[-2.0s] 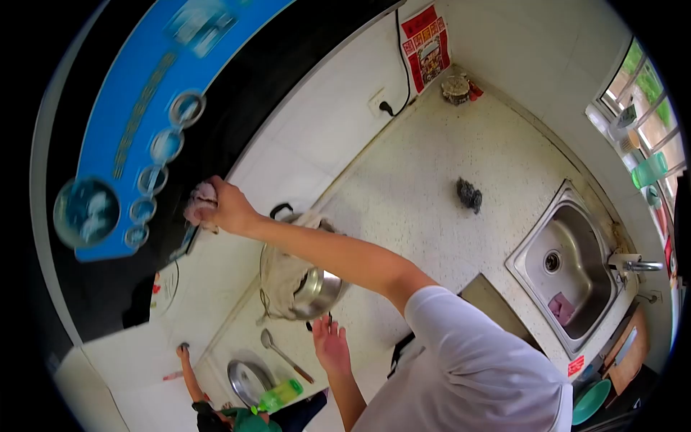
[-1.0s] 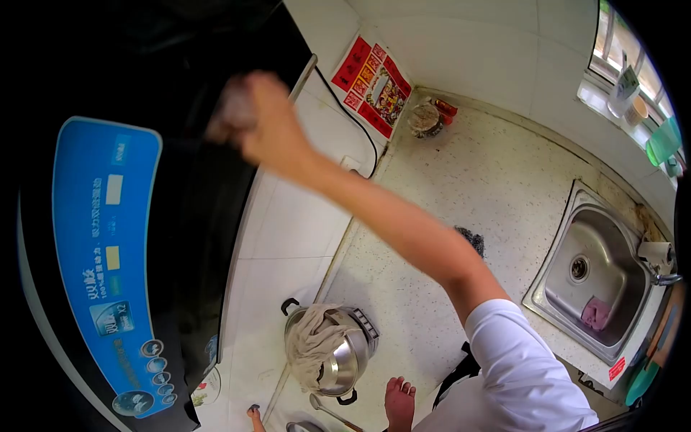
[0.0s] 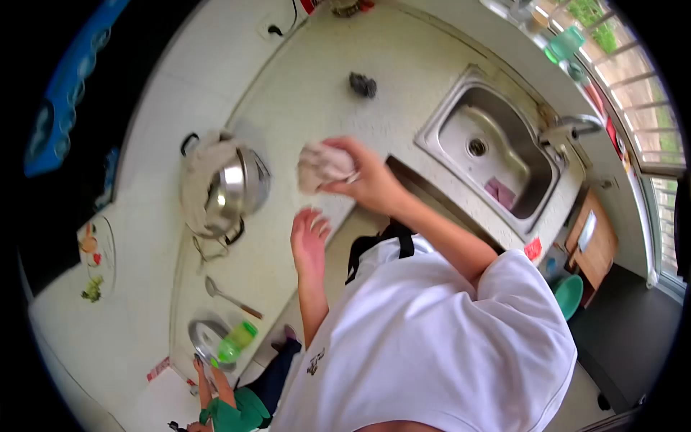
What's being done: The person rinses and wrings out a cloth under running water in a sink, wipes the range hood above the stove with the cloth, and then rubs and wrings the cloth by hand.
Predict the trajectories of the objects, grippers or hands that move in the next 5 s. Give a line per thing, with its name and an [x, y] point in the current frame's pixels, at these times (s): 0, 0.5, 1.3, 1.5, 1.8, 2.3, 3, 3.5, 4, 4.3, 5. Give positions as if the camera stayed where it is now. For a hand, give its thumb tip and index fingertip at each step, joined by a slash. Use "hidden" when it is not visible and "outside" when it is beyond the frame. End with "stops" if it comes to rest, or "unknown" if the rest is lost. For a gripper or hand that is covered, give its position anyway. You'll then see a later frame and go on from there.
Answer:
beige cleaning cloth: [323, 167] [457, 277] [502, 264] [503, 272] [452, 310] [328, 375] [301, 378] [248, 355] [222, 339] [220, 345] [222, 347]
left hand: [300, 225]/[308, 209] [448, 282]/[445, 252] [499, 273]/[493, 254] [500, 281]/[490, 261] [446, 314]/[433, 299] [327, 378]/[323, 363] [302, 382]/[299, 370] [248, 375]/[244, 366] [229, 361]/[213, 358] stops
right hand: [324, 191]/[324, 145] [461, 311]/[477, 284] [568, 217]/[560, 206] [535, 277]/[522, 245] [461, 323]/[451, 298] [337, 385]/[327, 370] [305, 389]/[293, 377] [247, 358]/[246, 349] [220, 341]/[218, 333] [217, 348]/[217, 340] [219, 350]/[219, 342]

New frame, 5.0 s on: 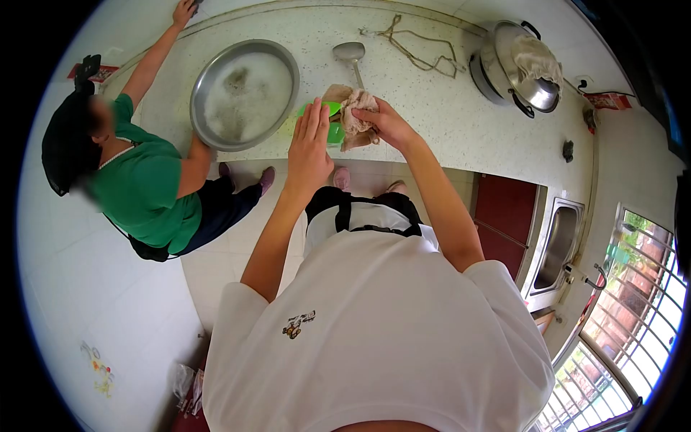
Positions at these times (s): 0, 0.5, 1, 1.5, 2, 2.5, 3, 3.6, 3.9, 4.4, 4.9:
beige cleaning cloth: [354, 114] [364, 133] [476, 192] [556, 277] [574, 293] [579, 299] [570, 312] [566, 313] [567, 309] [569, 310] [567, 316]
left hand: [319, 145]/[328, 106] [313, 144]/[322, 109] [470, 224]/[477, 210] [552, 290]/[555, 287] [581, 298]/[584, 297] [585, 305]/[589, 301] [568, 320]/[571, 319] [548, 315]/[550, 313] [496, 274]/[495, 267] [560, 326]/[560, 321] [560, 319]/[558, 316]
right hand: [354, 111]/[349, 101] [376, 132]/[366, 117] [495, 204]/[482, 178] [560, 288]/[560, 271] [575, 303]/[576, 292] [580, 308]/[581, 297] [572, 318]/[573, 307] [569, 319]/[570, 308] [570, 315]/[570, 303] [570, 316]/[571, 306] [568, 321]/[569, 311]

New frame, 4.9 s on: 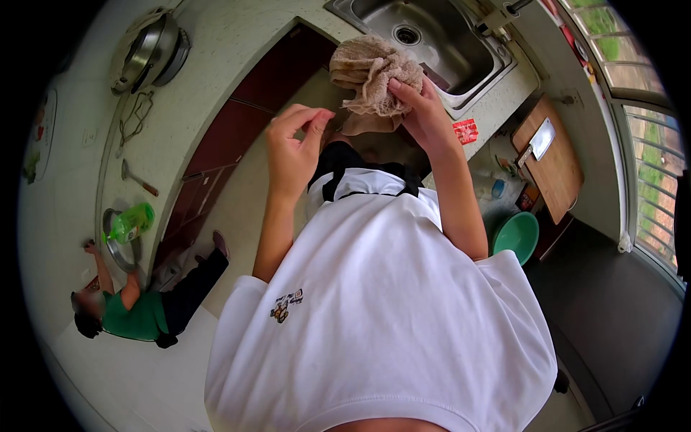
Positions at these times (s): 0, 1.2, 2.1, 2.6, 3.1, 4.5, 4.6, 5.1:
beige cleaning cloth: [375, 80] [405, 83] [400, 79] [400, 83] [405, 92] [392, 140] [389, 141] [377, 146]
left hand: [328, 113]/[325, 115] [253, 154]/[231, 140] [372, 102]/[369, 92] [376, 97]/[372, 86] [362, 113]/[365, 106] [358, 201]/[358, 200] [360, 196]/[359, 192] [350, 201]/[352, 191]
right hand: [391, 82]/[386, 65] [421, 79]/[413, 66] [414, 77]/[407, 64] [415, 80]/[407, 68] [418, 89]/[408, 79] [390, 148]/[394, 144] [387, 148]/[391, 145] [374, 152]/[379, 150]

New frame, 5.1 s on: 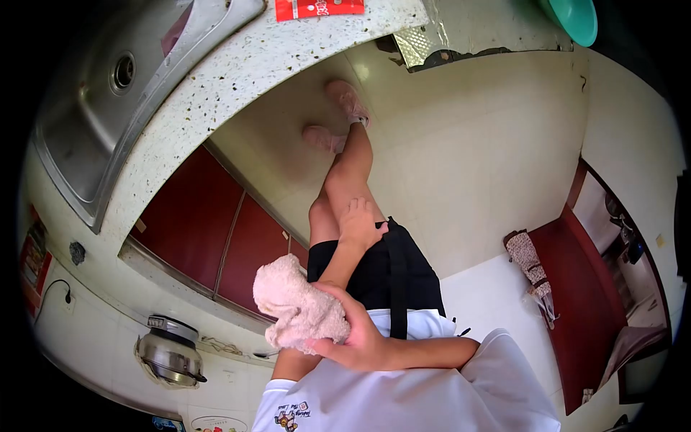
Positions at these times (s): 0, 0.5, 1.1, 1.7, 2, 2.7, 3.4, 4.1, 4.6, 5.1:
beige cleaning cloth: [297, 307] [327, 331] outside outside hidden hidden hidden hidden hidden hidden
left hand: [383, 222]/[370, 207] [397, 246]/[392, 232] unknown
right hand: [309, 347]/[308, 287] [346, 368]/[340, 306] unknown

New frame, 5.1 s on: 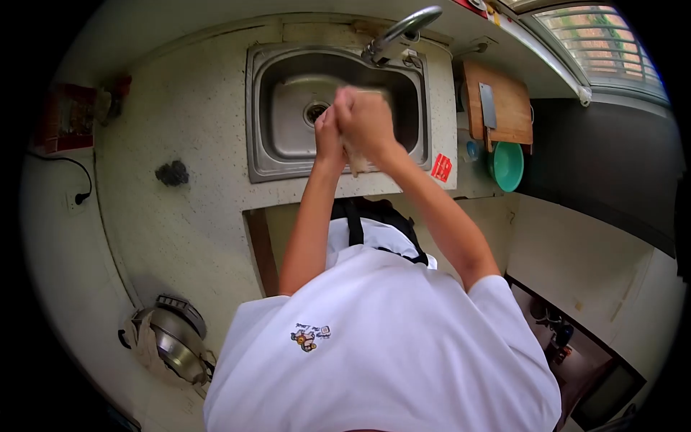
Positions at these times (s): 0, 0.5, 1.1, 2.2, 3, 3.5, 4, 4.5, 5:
beige cleaning cloth: [355, 154] [361, 156] [375, 140] [371, 126] [355, 125] [343, 124] [348, 138] [364, 115] [355, 82]
left hand: [333, 99]/[350, 105] [347, 103]/[363, 106] [362, 106]/[372, 112] [337, 100]/[345, 105] [341, 99]/[355, 103] [337, 112]/[352, 102] [328, 128]/[352, 126] [358, 107]/[347, 101] [343, 76]/[334, 74]
right hand: [339, 92]/[346, 107] [347, 98]/[350, 105] [379, 86]/[381, 99] [393, 106]/[394, 106] [339, 114]/[347, 114] [312, 99]/[325, 99] [353, 120]/[359, 116] [418, 63]/[409, 76] [403, 74]/[397, 81]

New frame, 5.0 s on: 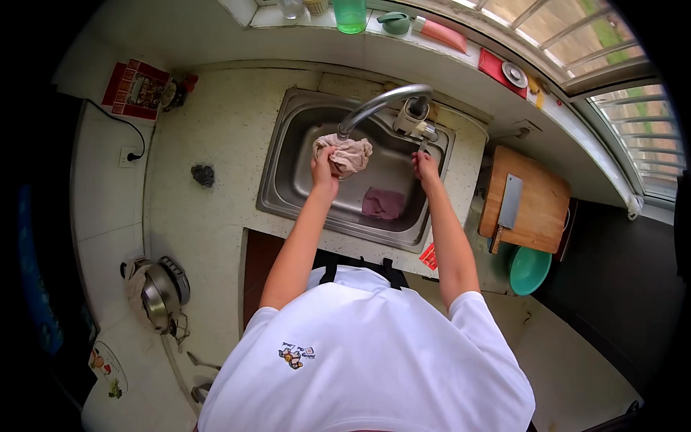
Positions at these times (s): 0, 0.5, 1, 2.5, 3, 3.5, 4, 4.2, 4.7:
beige cleaning cloth: [345, 153] [344, 151] [328, 158] [333, 184] [343, 205] [340, 190] [338, 204] [333, 191] [340, 192]
metal faucet handle: [422, 146] [429, 132] [430, 130] [420, 141] stops
left hand: [332, 147]/[330, 142] [331, 147]/[335, 139] [314, 155]/[319, 147] [330, 180]/[338, 173] [334, 191]/[357, 195] [328, 168]/[329, 165] [339, 166]/[350, 176] [335, 157]/[345, 166] [327, 160]/[333, 177]
right hand: [417, 150]/[410, 156] [434, 128]/[426, 130] [439, 120]/[432, 129] [334, 203]/[339, 172] [355, 198]/[345, 181] [333, 199]/[336, 170] [330, 174]/[338, 173] [323, 175]/[331, 175] [347, 168]/[350, 171]

